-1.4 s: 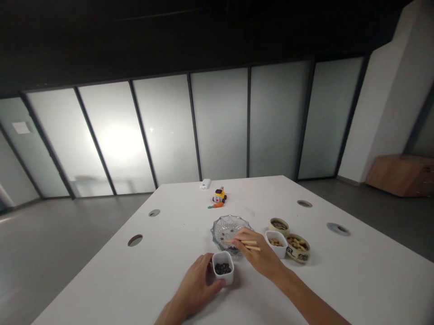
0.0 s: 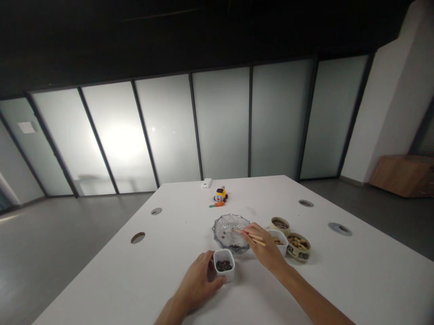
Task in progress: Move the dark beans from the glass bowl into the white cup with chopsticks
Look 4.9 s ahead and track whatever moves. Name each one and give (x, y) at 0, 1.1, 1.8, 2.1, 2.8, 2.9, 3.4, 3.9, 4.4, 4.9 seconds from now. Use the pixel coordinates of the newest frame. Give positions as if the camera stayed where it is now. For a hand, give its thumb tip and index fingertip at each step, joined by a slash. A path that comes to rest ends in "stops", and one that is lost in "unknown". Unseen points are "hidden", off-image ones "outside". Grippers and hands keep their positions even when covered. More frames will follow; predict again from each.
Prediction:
pair of wooden chopsticks: (250, 236) (250, 235) (248, 236) (247, 238) (256, 235) (251, 244) (242, 241) (245, 238) (252, 235) (246, 237)
right hand: (242, 231)/(241, 239) (242, 229)/(241, 240) (241, 231)/(239, 241) (240, 234)/(238, 241) (241, 231)/(245, 245) (239, 236)/(242, 249) (234, 237)/(235, 246) (237, 234)/(236, 241) (240, 228)/(241, 240) (237, 233)/(237, 240)

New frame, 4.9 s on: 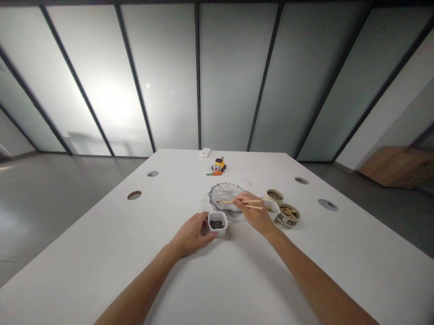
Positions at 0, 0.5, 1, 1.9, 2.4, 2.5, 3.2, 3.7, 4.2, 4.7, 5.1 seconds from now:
pair of wooden chopsticks: (241, 203) (241, 204) (240, 205) (241, 205) (241, 206) (241, 206) (238, 208) (256, 199) (246, 202) (243, 203) (243, 204)
right hand: (233, 199)/(232, 205) (234, 200)/(232, 205) (232, 202)/(231, 207) (233, 202)/(232, 209) (232, 203)/(232, 210) (232, 202)/(232, 209) (229, 208)/(228, 213) (244, 193)/(244, 201) (236, 197)/(236, 209) stops

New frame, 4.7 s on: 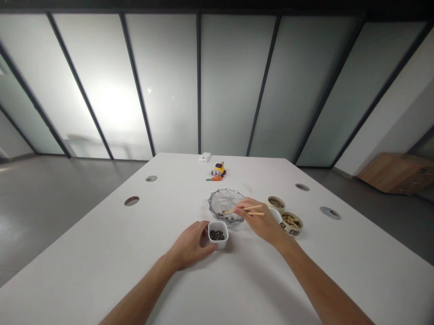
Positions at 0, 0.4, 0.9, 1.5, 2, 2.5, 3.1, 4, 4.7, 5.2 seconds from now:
pair of wooden chopsticks: (244, 211) (244, 213) (245, 209) (242, 212) (241, 214) (264, 211) (238, 215) (239, 214) (242, 212) (244, 211)
right hand: (234, 207)/(233, 216) (234, 207)/(233, 218) (234, 205)/(234, 217) (233, 208)/(230, 216) (232, 209)/(231, 220) (250, 201)/(250, 216) (228, 211)/(227, 219) (231, 209)/(230, 217) (236, 208)/(232, 214) (237, 207)/(234, 212)

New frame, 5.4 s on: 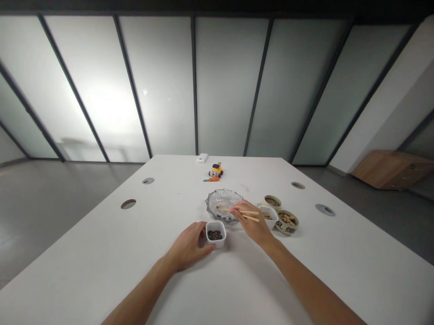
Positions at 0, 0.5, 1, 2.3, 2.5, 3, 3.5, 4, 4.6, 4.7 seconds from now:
pair of wooden chopsticks: (239, 212) (243, 209) (252, 205) (241, 211) (242, 211) (258, 200) (237, 213) (245, 209) (244, 206) (246, 204)
right hand: (231, 209)/(230, 216) (236, 204)/(233, 211) (240, 199)/(238, 208) (232, 208)/(231, 217) (233, 207)/(231, 215) (248, 192)/(247, 204) (228, 210)/(227, 220) (235, 205)/(234, 209) (237, 200)/(234, 205) (238, 198)/(235, 204)

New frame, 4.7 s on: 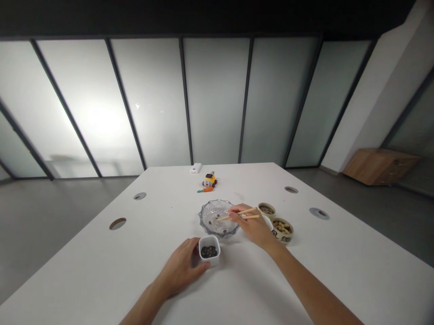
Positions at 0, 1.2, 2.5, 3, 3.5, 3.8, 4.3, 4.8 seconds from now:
pair of wooden chopsticks: (238, 216) (232, 207) (231, 209) (224, 216) (240, 206) (233, 207) (231, 210) (231, 212)
right hand: (229, 210)/(227, 216) (223, 202)/(223, 210) (221, 204)/(222, 213) (214, 211)/(214, 221) (227, 200)/(230, 208) (223, 201)/(225, 211) (222, 206)/(222, 215) (222, 208)/(223, 216)

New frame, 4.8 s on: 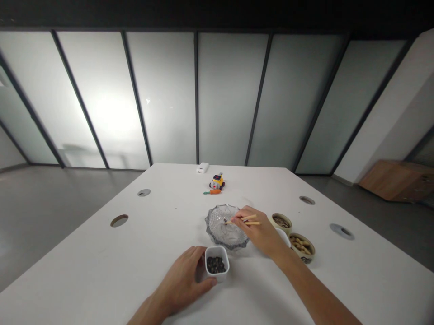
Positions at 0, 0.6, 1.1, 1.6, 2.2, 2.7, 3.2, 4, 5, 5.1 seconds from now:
pair of wooden chopsticks: (243, 221) (242, 222) (258, 230) (244, 218) (245, 217) (245, 218) (243, 219) (258, 238) (241, 260) (241, 260)
white square cup of dark beans: (216, 264) (217, 263) (218, 264) (218, 263) (217, 263) (218, 263) (218, 264) (217, 263) (196, 241) (196, 241)
left hand: (210, 282)/(211, 263) (210, 282)/(212, 263) (211, 282)/(211, 266) (212, 281)/(210, 266) (212, 283)/(211, 265) (212, 282)/(211, 265) (212, 282)/(211, 265) (212, 280)/(212, 265) (196, 247)/(192, 245) (196, 249)/(192, 246)
right hand: (233, 216)/(233, 225) (231, 218)/(232, 230) (243, 220)/(246, 233) (234, 213)/(234, 222) (236, 211)/(236, 222) (236, 212)/(237, 224) (234, 214)/(235, 224) (242, 229)/(247, 243) (226, 253)/(232, 270) (226, 254)/(232, 271)

